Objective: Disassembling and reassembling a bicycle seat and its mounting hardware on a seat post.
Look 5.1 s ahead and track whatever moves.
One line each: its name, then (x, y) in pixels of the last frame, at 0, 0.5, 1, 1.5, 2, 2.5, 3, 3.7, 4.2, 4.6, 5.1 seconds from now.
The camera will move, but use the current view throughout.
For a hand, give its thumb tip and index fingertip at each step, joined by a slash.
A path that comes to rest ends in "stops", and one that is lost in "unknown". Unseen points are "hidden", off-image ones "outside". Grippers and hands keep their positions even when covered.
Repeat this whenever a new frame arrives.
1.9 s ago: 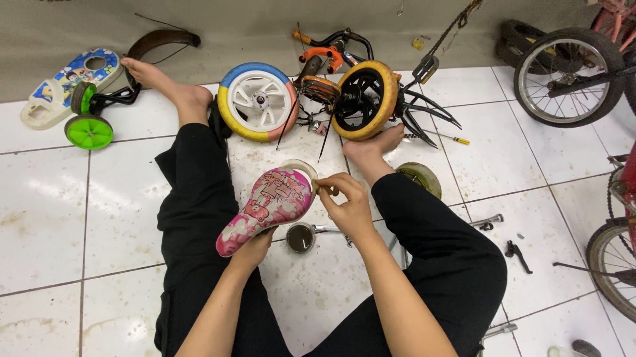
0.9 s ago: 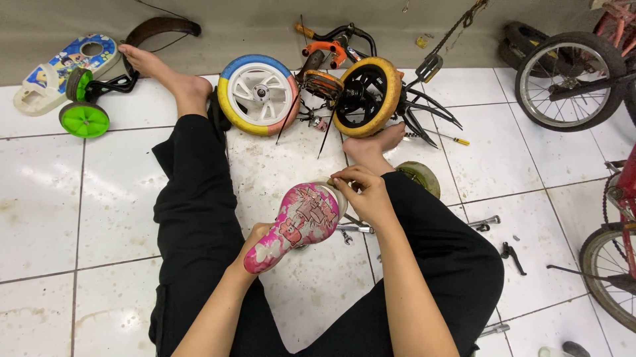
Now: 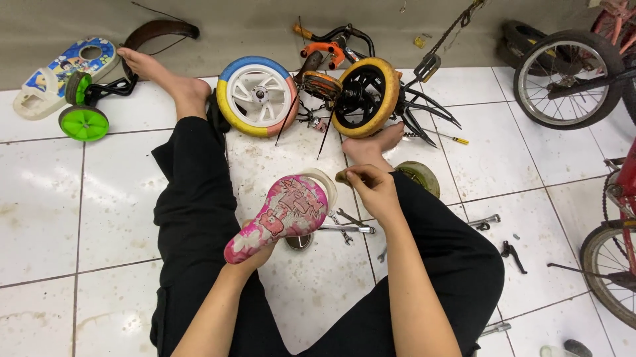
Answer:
pink bicycle saddle with seat post: (285, 213) (285, 210) (279, 210) (277, 207) (279, 206) (290, 215) (302, 223) (297, 222) (309, 233) (295, 222) (307, 233)
small olive-brown scouring pad: (342, 178) (325, 177) (328, 184) (320, 179) (337, 171) (327, 176) (333, 178) (331, 181) stops
left hand: (288, 240)/(278, 251) (286, 232)/(276, 242) (283, 234)/(275, 230) (272, 241)/(265, 248) (281, 230)/(274, 248) (283, 236)/(274, 246) (289, 243)/(278, 249) (286, 238)/(277, 248) (295, 246)/(283, 252) (285, 239)/(272, 245) (293, 250)/(280, 255)
right hand: (344, 174)/(342, 170) (332, 176)/(320, 170) (335, 170)/(323, 185) (311, 184)/(316, 173) (346, 168)/(352, 171) (330, 175)/(323, 182) (331, 173)/(329, 185) (336, 179)/(322, 191) (332, 188)/(319, 187) (337, 184)/(329, 197) (335, 183)/(317, 185)

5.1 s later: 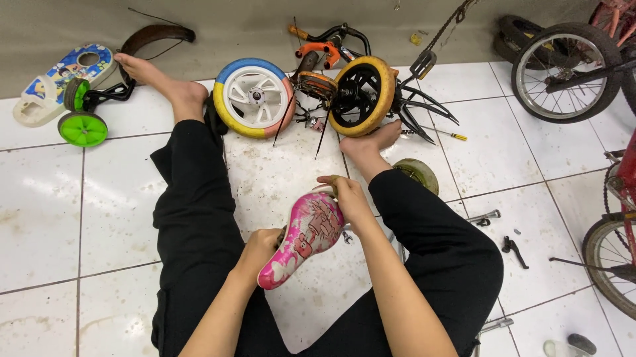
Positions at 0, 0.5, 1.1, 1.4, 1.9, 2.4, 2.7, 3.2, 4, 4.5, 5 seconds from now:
pink bicycle saddle with seat post: (306, 232) (244, 196) (258, 200) (257, 197) (257, 198) (263, 196) (256, 196) (264, 201) (269, 201) (283, 193) (288, 193)
small olive-brown scouring pad: (332, 182) (335, 182) (285, 193) (282, 194) (253, 209) (263, 208) (290, 194) (319, 177) (324, 182) (323, 177) (315, 177)
left hand: (293, 249)/(280, 254) (263, 210)/(248, 231) (276, 215)/(261, 233) (276, 212)/(260, 230) (275, 218)/(260, 228) (278, 219)/(271, 221) (275, 214)/(261, 229) (277, 223)/(260, 238) (278, 224)/(261, 237) (283, 218)/(277, 227) (289, 213)/(289, 222)
right hand: (332, 181)/(314, 183) (338, 176)/(332, 166) (288, 195)/(283, 189) (289, 199)/(282, 193) (257, 219)/(249, 210) (267, 211)/(260, 208) (297, 190)/(291, 186) (324, 175)/(321, 171) (328, 170)/(319, 168) (330, 170)/(318, 169) (326, 175)/(318, 173)

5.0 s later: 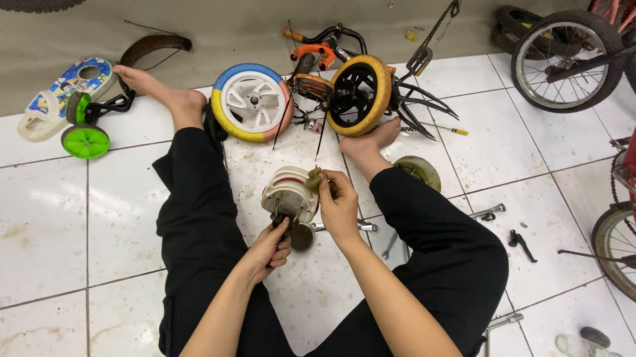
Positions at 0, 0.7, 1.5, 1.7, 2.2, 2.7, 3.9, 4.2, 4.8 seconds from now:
pink bicycle saddle with seat post: (289, 196) (275, 193) (259, 186) (262, 187) (283, 193) (279, 197) (272, 197) (271, 198) (275, 193)
small olive-brown scouring pad: (314, 179) (296, 185) (278, 202) (279, 196) (285, 188) (287, 190) hidden hidden (294, 203)
left hand: (290, 216)/(292, 225) (285, 209)/(274, 239) (268, 205)/(267, 223) (270, 207)/(275, 219) (288, 215)/(288, 221) (282, 220)/(281, 225) (271, 215)/(268, 218) stops
right hand: (325, 177)/(318, 175) (296, 191)/(295, 182) (288, 206)/(279, 201) (282, 202)/(279, 190) (288, 194)/(280, 191) (291, 196)/(288, 194) (298, 194)/(299, 195) (297, 196)/(297, 197) (298, 203)/(297, 203)

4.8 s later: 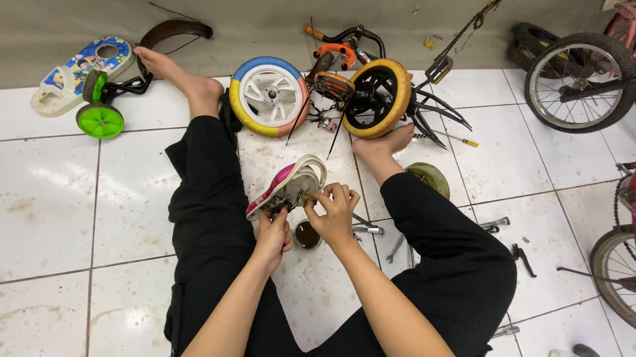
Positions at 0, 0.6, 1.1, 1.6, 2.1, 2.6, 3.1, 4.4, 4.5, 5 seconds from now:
small olive-brown scouring pad: (308, 199) (303, 194) (312, 193) (304, 183) (310, 182) (325, 178) (318, 177) (310, 191) (307, 198) (311, 180)
left hand: (284, 208)/(281, 213) (279, 209)/(277, 216) (287, 212)/(283, 217) (295, 216)/(291, 221) (291, 215)/(287, 217) (292, 213)/(290, 218) (285, 211)/(282, 213) (278, 207)/(273, 211) (279, 205)/(275, 210) (279, 205)/(278, 206)
right hand: (312, 200)/(312, 200) (309, 199)/(306, 195) (313, 197)/(314, 196) (306, 190)/(303, 186) (314, 187)/(310, 182) (329, 181)/(328, 178) (322, 181)/(321, 177) (315, 194)/(314, 188) (309, 200)/(308, 195) (314, 191)/(315, 178)

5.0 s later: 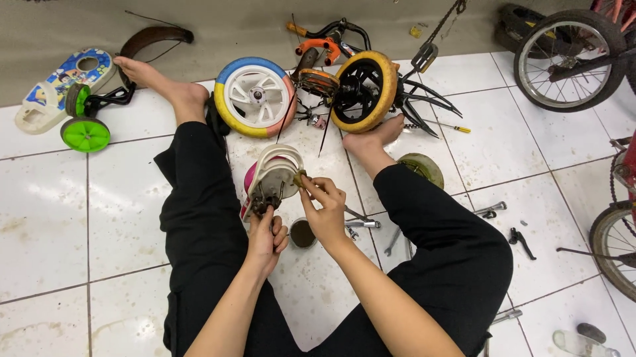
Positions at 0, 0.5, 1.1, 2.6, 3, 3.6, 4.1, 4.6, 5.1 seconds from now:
pink bicycle saddle with seat post: (273, 180) (270, 184) (277, 183) (232, 187) (185, 170) (144, 154) (110, 51) (163, 19) (168, 45)
small olive-brown scouring pad: (299, 178) (301, 184) (314, 190) (306, 192) (290, 193) (281, 136) (221, 88) (247, 54) (252, 63)
left hand: (269, 206)/(270, 207) (268, 209)/(265, 207) (274, 207)/(272, 215) (276, 207)/(273, 226) (253, 185)/(257, 208) (228, 140)/(235, 176) (201, 66)/(205, 102) (225, 40)/(225, 65) (219, 54)/(220, 71)
right hand: (303, 190)/(302, 176) (297, 198)/(303, 181) (313, 189)/(309, 184) (306, 199)/(307, 198) (296, 208)/(288, 217) (284, 148)/(307, 178) (220, 89)/(236, 100) (251, 67)/(259, 67) (262, 82)/(260, 79)

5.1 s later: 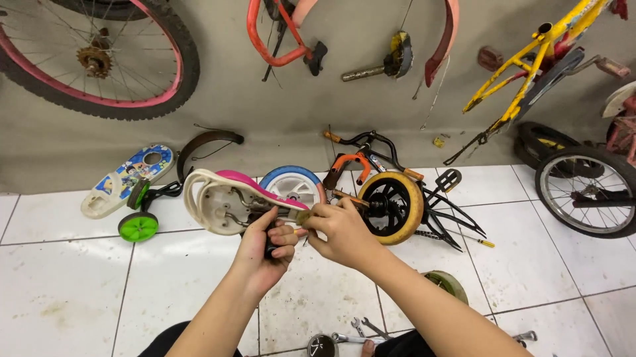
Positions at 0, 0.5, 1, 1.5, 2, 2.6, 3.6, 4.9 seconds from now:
pink bicycle saddle with seat post: (238, 202) (224, 269) (236, 261) (238, 230) (242, 214) (238, 201) (209, 202) (178, 226)
small olive-brown scouring pad: (303, 217) (296, 250) (302, 255) (293, 240) (296, 209) (294, 208) (326, 238) hidden
left hand: (278, 208)/(276, 224) (272, 256)/(268, 277) (286, 262)/(274, 281) (283, 236)/(278, 250) (285, 221)/(278, 230) (284, 215)/(275, 225) (257, 213)/(248, 221) (222, 208)/(218, 222)
right hand: (309, 233)/(308, 232) (297, 257)/(284, 242) (304, 262)/(299, 255) (295, 252)/(292, 252) (301, 217)/(294, 214) (299, 213)/(294, 211) (326, 242)/(322, 241) (286, 294)/(284, 288)

